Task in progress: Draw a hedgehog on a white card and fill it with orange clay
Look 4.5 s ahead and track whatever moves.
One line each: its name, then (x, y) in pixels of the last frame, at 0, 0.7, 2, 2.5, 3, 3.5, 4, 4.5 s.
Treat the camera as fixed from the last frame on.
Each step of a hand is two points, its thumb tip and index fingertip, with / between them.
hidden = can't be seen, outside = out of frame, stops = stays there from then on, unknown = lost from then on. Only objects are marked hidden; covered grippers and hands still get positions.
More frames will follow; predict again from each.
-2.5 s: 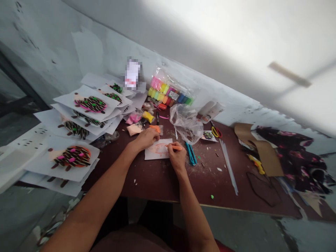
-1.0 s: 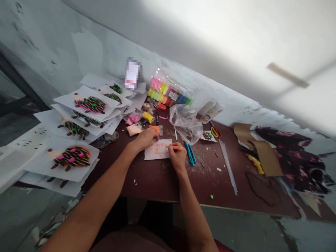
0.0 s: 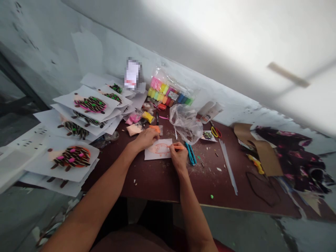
orange marker pen: (177, 147) (176, 148) (170, 148) (172, 147) (171, 147) (174, 147) stops
right hand: (172, 145)/(170, 149) (170, 145)/(168, 149) (164, 145)/(162, 148) (167, 144)/(165, 148) (166, 145)/(164, 148) (168, 144)/(166, 148) stops

